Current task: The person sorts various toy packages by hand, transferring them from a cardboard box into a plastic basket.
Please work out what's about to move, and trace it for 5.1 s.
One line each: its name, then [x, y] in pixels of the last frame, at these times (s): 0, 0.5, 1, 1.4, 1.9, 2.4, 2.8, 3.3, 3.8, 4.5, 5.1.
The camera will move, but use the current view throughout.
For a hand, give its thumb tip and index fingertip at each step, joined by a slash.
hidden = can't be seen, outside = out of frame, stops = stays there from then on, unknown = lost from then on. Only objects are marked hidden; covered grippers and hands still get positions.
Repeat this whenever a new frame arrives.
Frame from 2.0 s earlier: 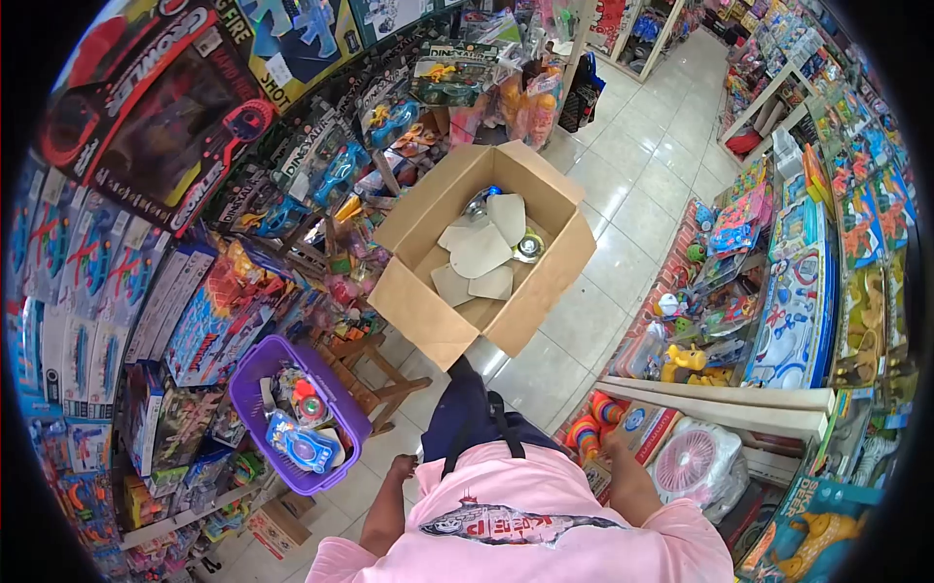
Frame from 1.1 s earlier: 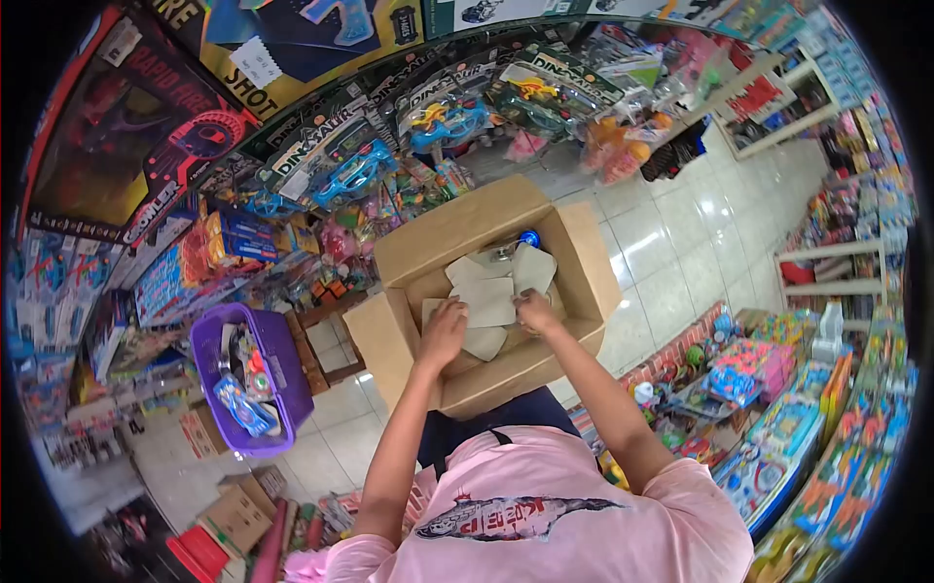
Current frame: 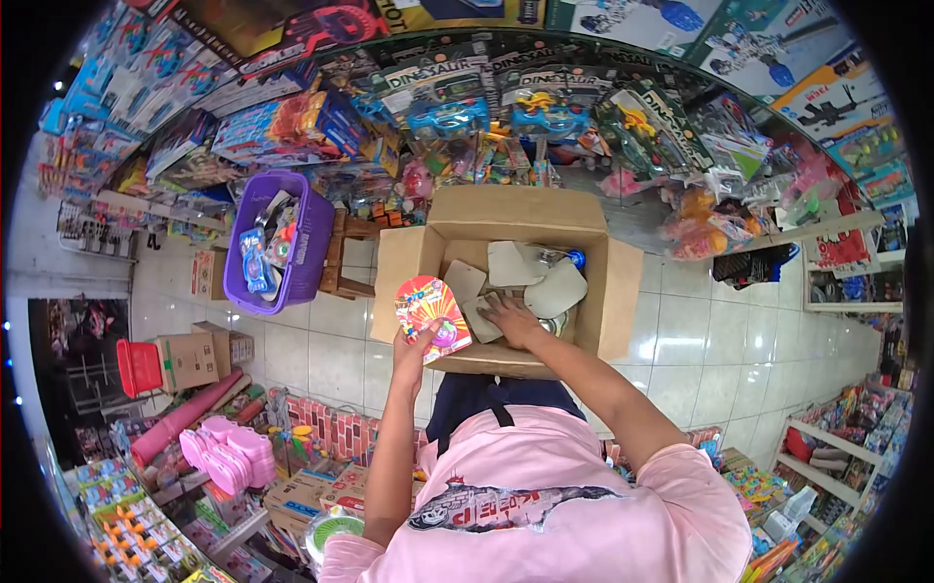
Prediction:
red carded pack with purple yo-yo: [432, 316] [429, 310] [446, 290] [392, 306] [386, 309] [426, 290] [456, 298] [459, 317] [453, 320] [477, 305] [459, 315]
blue carded yo-yo pack: [487, 321] [506, 300] [460, 323] [407, 336] [402, 337] [435, 346] hidden hidden hidden hidden hidden
blue carded yo-yo pack: [463, 283] [463, 283] [463, 283] [463, 283] [456, 287] [434, 311] [461, 340] [470, 358] [470, 358] [499, 378] [488, 388]
blue carded yo-yo pack: hidden hidden hidden hidden hidden hidden [543, 257] [544, 261] [509, 293] [496, 349] [478, 359]
left hand: [437, 326]/[430, 314] [426, 323]/[423, 311] [433, 315]/[433, 296] [392, 338]/[381, 313] [382, 340]/[375, 318] [398, 311]/[420, 302] [428, 325]/[448, 312] [437, 348]/[455, 334] [438, 349]/[452, 333] [454, 339]/[475, 331] [434, 354]/[455, 341]
right hand: [502, 329]/[483, 308] [517, 294]/[515, 294] [459, 296]/[463, 304] [473, 275]/[481, 285] [462, 292]/[472, 290] [468, 306]/[465, 298] [494, 328]/[483, 318] [555, 264]/[555, 255] [532, 274]/[519, 275] [538, 284]/[526, 307] [546, 309]/[546, 284]

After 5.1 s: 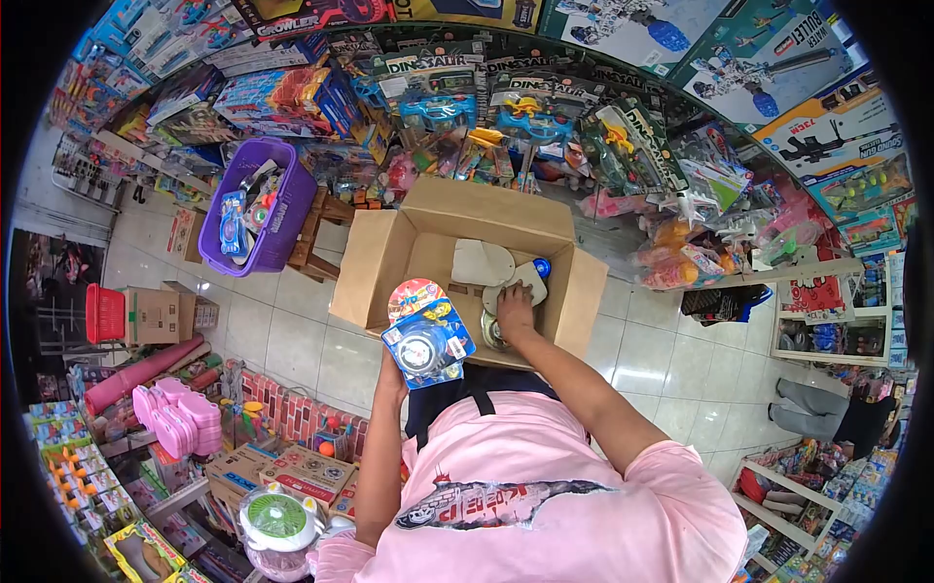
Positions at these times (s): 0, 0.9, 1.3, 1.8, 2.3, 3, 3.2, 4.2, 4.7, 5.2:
red carded pack with purple yo-yo: [417, 303] [369, 300] [287, 313] [229, 327] [206, 298] [200, 236] [200, 214] [207, 201] [211, 190] [213, 196]
blue carded yo-yo pack: [435, 377] [389, 377] hidden hidden hidden hidden hidden [198, 224] [181, 201] [261, 179]
blue carded yo-yo pack: [428, 344] [374, 346] [293, 350] [231, 352] [204, 324] [197, 259] [182, 231] [253, 177] [203, 156] hidden
red carded yo-yo pack: [521, 287] [446, 286] [329, 294] [253, 265] [227, 241] [220, 233] stops
left hand: [386, 335]/[409, 326] [350, 339]/[363, 331] [268, 346]/[288, 334] [215, 359]/[233, 348] [197, 330]/[207, 322] [183, 262]/[198, 258] [183, 237]/[196, 231] [187, 212]/[203, 210] [186, 204]/[208, 202] [195, 208]/[208, 204]
right hand: [505, 312]/[508, 287] [464, 266]/[456, 263] [346, 282]/[344, 270] [267, 266]/[271, 259] [239, 234]/[239, 226] [193, 209]/[199, 215] [181, 208]/[185, 212] [254, 184]/[257, 189] [192, 193]/[194, 196] [266, 180]/[269, 184]

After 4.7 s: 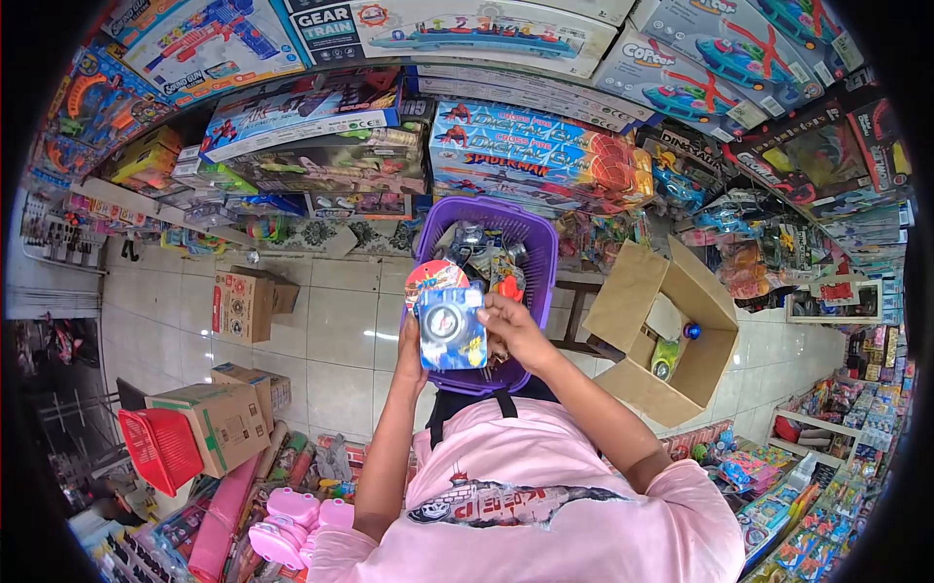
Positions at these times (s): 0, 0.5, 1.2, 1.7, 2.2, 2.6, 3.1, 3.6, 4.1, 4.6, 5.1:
red carded pack with purple yo-yo: [435, 286] [431, 291] [434, 285] [407, 303] [432, 303] [487, 301] [488, 293] [493, 304] stops
blue carded yo-yo pack: hidden [446, 330] [454, 325] [466, 268] [469, 262] hidden hidden hidden hidden hidden hidden
blue carded yo-yo pack: [451, 328] [481, 255] [495, 253] hidden hidden hidden hidden hidden hidden hidden hidden
left hand: [410, 317]/[429, 303] [418, 318]/[419, 303] [427, 309]/[428, 294] [394, 312]/[393, 297] [423, 313]/[416, 296] [480, 326]/[465, 295] [471, 329]/[470, 306] [560, 389]/[558, 382] [507, 416]/[495, 416] [524, 392]/[519, 395] [673, 339]/[669, 335]
right hand: [480, 314]/[474, 315] [497, 259]/[495, 263] [475, 315]/[479, 323] [481, 259]/[482, 272] [470, 307]/[471, 298] [500, 316]/[514, 302] [499, 306]/[509, 292] [579, 374]/[577, 368] [609, 464]/[607, 464] [661, 426]/[657, 426] [703, 364]/[702, 358]

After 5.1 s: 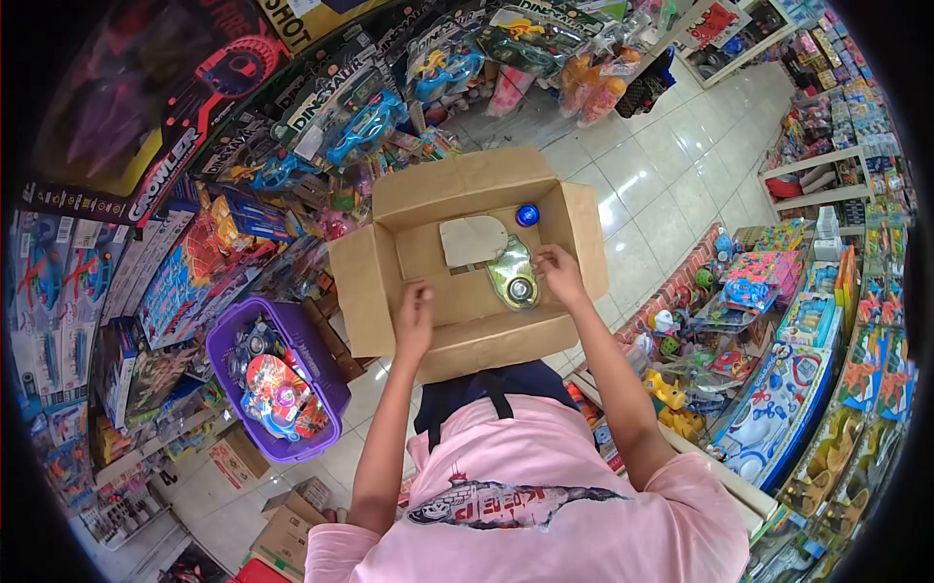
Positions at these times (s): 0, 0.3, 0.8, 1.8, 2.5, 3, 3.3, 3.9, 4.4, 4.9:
green yo-yo blister pack: [512, 274] [513, 268] [506, 268] [425, 278] [427, 251] [439, 250] [416, 272] [374, 347] [348, 430] [340, 458]
red carded pack with green yo-yo: [473, 240] [473, 240] [473, 240] [465, 233] [470, 274] [466, 296] [452, 316] [423, 370] [401, 430] [391, 445]
shiny blue yo-yo: [527, 214] [527, 214] [527, 214] [527, 214] [527, 214] [527, 214] [517, 198] [484, 223] [361, 386] [312, 450]
left hand: [429, 295]/[430, 289] [491, 293]/[488, 287] [486, 277]/[478, 273] [437, 282]/[434, 278] [431, 263]/[443, 260] [465, 271]/[458, 266] [442, 289]/[433, 283] [388, 389]/[384, 375] [360, 495]/[354, 478] [340, 526]/[337, 512]
right hand: [540, 261]/[536, 254] [530, 281]/[532, 285] [525, 269]/[531, 269] [468, 240]/[466, 224] [488, 245]/[479, 244] [495, 231]/[499, 226] [506, 212]/[521, 193] [481, 236]/[484, 213] [354, 416]/[348, 392] [314, 472]/[300, 457]

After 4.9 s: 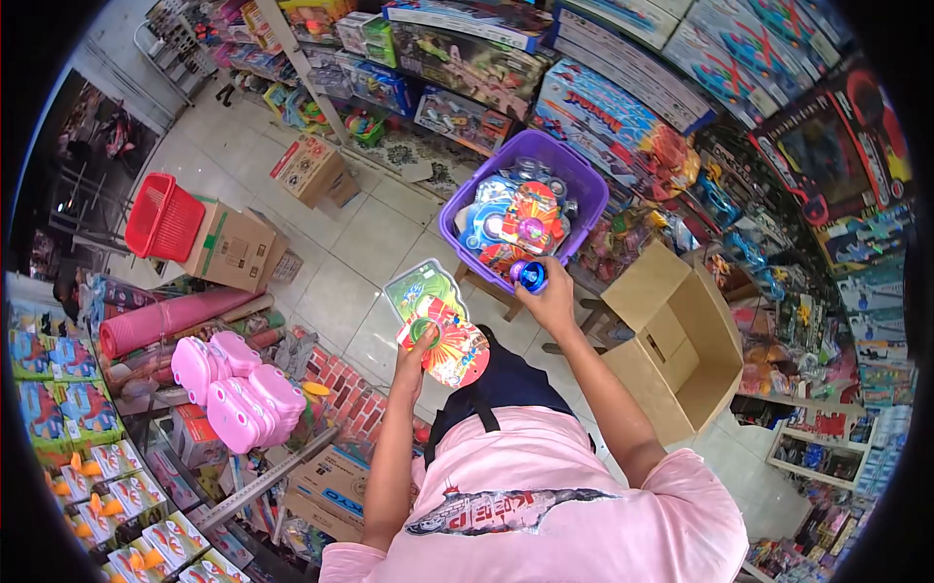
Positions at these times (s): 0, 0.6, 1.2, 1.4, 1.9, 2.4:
green yo-yo blister pack: [425, 296] [429, 240] [487, 229] stops
red carded pack with green yo-yo: [445, 344] [438, 296] [469, 281] [483, 276] stops
shiny blue yo-yo: [531, 275] [503, 216] [513, 250] [515, 248] [509, 324] [509, 324]
purple plastic basket: [525, 211] [525, 211] [525, 211] [525, 211] [526, 215] [561, 257]
left hand: [430, 328]/[430, 317] [437, 229]/[438, 225] [490, 215]/[489, 208] [481, 206]/[474, 186] [475, 198]/[468, 195] [504, 204]/[492, 224]
right hand: [522, 284]/[536, 266] [491, 236]/[509, 215] [502, 267]/[525, 248] [505, 262]/[527, 247] [537, 283]/[550, 282] [564, 345]/[576, 344]

